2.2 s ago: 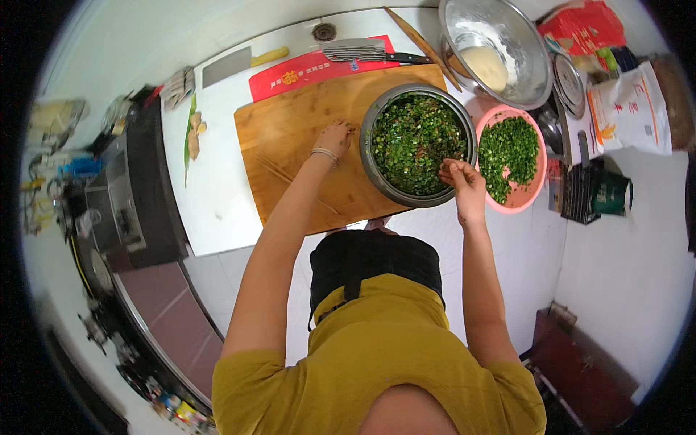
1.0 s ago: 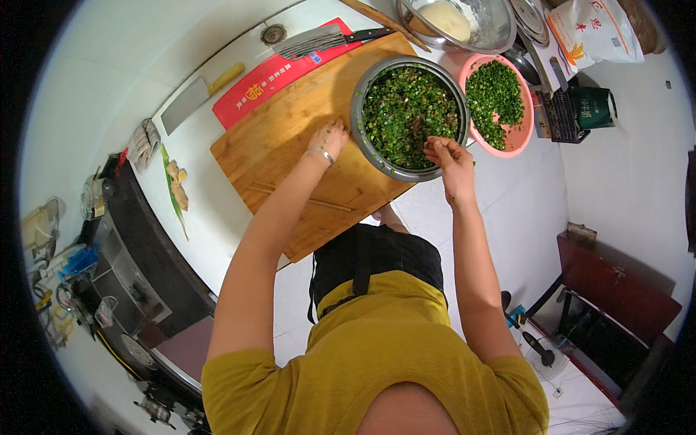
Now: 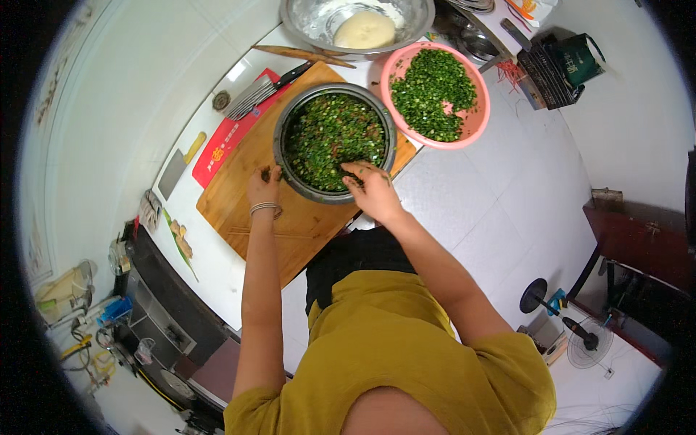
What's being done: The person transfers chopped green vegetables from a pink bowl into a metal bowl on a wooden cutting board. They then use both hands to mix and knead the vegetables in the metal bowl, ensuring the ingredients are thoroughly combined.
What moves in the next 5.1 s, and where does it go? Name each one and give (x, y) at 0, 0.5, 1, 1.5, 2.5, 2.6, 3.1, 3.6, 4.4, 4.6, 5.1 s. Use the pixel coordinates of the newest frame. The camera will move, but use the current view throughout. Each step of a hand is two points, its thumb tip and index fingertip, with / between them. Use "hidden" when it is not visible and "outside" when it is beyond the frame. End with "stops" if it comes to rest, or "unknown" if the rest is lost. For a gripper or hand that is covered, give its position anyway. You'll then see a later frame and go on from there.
dark metal mixing bowl: (334, 142) (334, 146) (314, 160) stops
left hand: (276, 165)/(270, 168) (280, 167)/(276, 175) (261, 187)/(255, 199) (250, 195)/(256, 200) (247, 199)/(254, 203) (249, 199)/(255, 202) (255, 202)/(258, 208) (263, 205)/(265, 210) (259, 201)/(260, 203) (258, 204)/(257, 206) (263, 204)/(263, 206)
right hand: (349, 178)/(347, 166) (418, 163)/(416, 154) (407, 155)/(406, 148) (382, 194)/(386, 178) (374, 160)/(374, 152) (339, 170)/(332, 160) (391, 175)/(393, 169) (382, 172)/(382, 165) (397, 153)/(398, 150) (405, 152)/(405, 144) (383, 176)/(378, 164)

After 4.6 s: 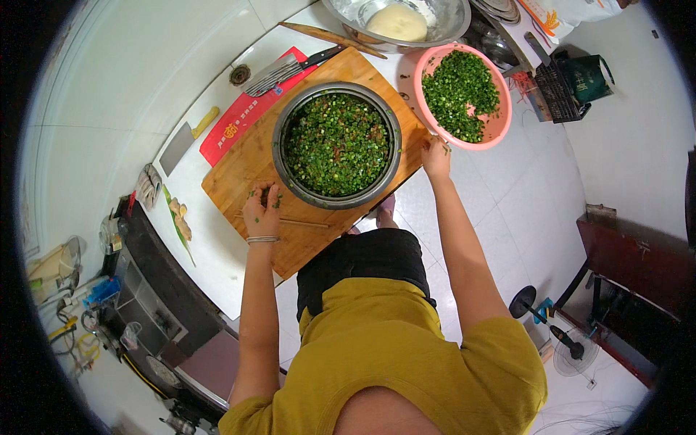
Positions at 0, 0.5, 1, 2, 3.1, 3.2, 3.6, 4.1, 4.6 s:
pink plastic bowl: (462, 96) (462, 96) (462, 96) (462, 96) (457, 115) stops
left hand: (275, 185)/(273, 187) (281, 185)/(279, 187) (280, 187)/(277, 190) (296, 154)/(294, 155) (388, 90)/(383, 86) (384, 88)/(378, 85) (389, 80)/(383, 75) (406, 97)/(405, 95) (377, 79)/(372, 78)
right hand: (425, 146)/(425, 137) (401, 168)/(396, 155) (410, 158)/(409, 152) (397, 126)/(395, 121) (497, 137)/(495, 144) stops

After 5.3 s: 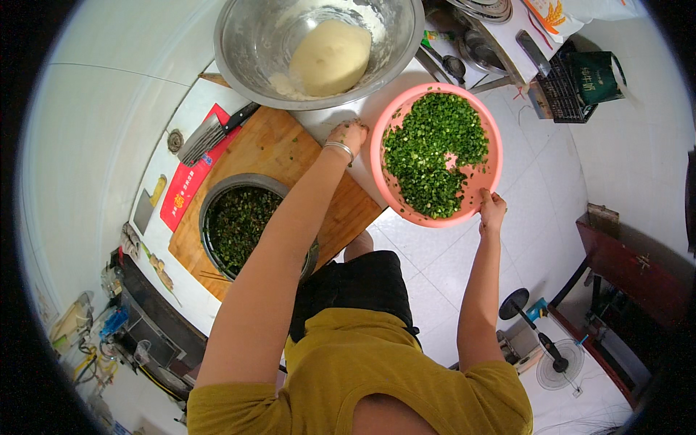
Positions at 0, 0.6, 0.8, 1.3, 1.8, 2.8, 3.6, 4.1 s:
left hand: (357, 135)/(359, 132) (253, 229)/(253, 219) (247, 214)/(249, 207) (353, 130)/(355, 128) (355, 131)/(355, 128) (262, 263)/(262, 259) (265, 261)/(256, 244) (267, 264)/(255, 247)
right hand: (484, 189)/(480, 193) (484, 189)/(481, 192) (484, 187)/(481, 190) (484, 189)/(480, 192) (483, 189)/(480, 195) (363, 198)/(363, 187) (348, 178)/(346, 167) (313, 155)/(310, 147)

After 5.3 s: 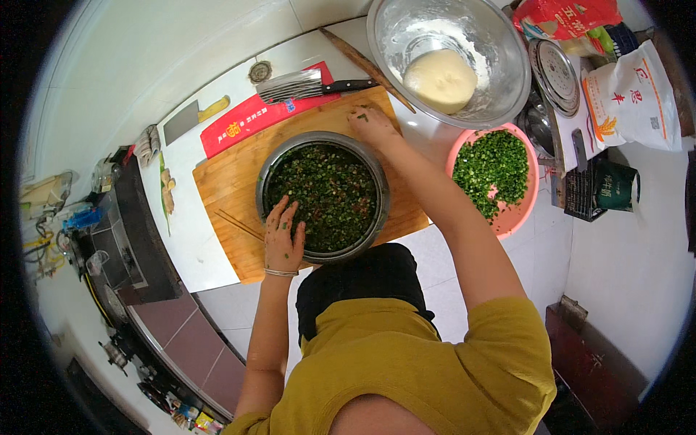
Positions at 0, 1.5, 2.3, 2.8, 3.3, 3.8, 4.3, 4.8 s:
left hand: (300, 223)/(296, 203) (328, 223)/(332, 190) (322, 201)/(319, 172) (315, 193)/(298, 166) (316, 177)/(310, 165) (298, 176)/(313, 178) (303, 200)/(311, 176) (333, 211)/(323, 187)
right hand: (358, 124)/(356, 120) (341, 219)/(345, 195) (335, 205)/(337, 182) (346, 177)/(358, 171) (337, 160)/(350, 151) (301, 230)/(313, 205) (307, 230)/(311, 212) (320, 167)/(321, 147)

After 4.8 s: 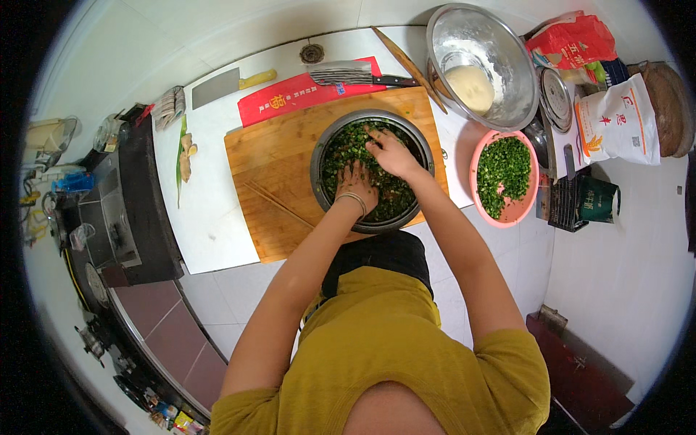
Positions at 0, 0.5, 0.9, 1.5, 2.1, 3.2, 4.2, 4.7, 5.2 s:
left hand: (374, 189)/(363, 167) (366, 174)/(361, 157) (373, 166)/(366, 157) (360, 149)/(340, 143) (359, 160)/(350, 144) (363, 164)/(338, 157) (345, 164)/(339, 151) (354, 162)/(355, 156) (374, 172)/(371, 155)
right hand: (371, 145)/(370, 129) (371, 206)/(372, 189) (371, 205)/(372, 193) (378, 135)/(382, 134) (380, 148)/(377, 146) (379, 143)/(383, 146) (382, 170)/(379, 146) (352, 211)/(358, 189) (392, 157)/(394, 149)

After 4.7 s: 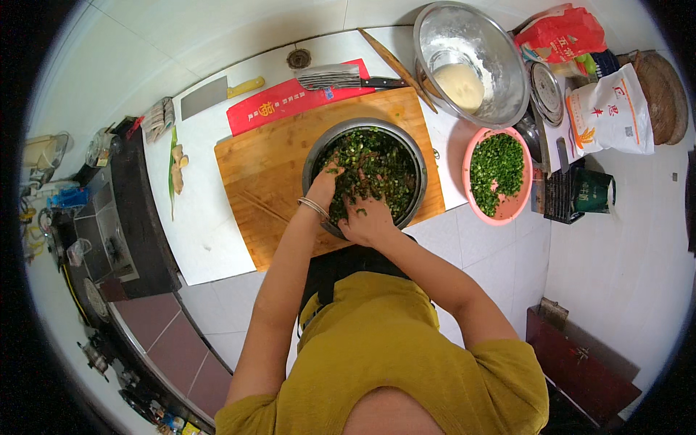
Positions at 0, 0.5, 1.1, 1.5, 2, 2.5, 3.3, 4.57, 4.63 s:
left hand: (346, 167)/(347, 160) (366, 176)/(363, 159) (355, 165)/(351, 161) (352, 154)/(358, 156) (331, 182)/(337, 178) (355, 181)/(344, 177) (342, 187)/(339, 170) (361, 180)/(358, 170) (362, 187)/(356, 178)
right hand: (346, 217)/(351, 194) (384, 160)/(386, 152) (382, 141)/(375, 145) (357, 182)/(361, 178) (351, 177)/(356, 176) (372, 143)/(372, 147) (353, 204)/(358, 178) (379, 141)/(377, 146) (379, 141)/(377, 145)

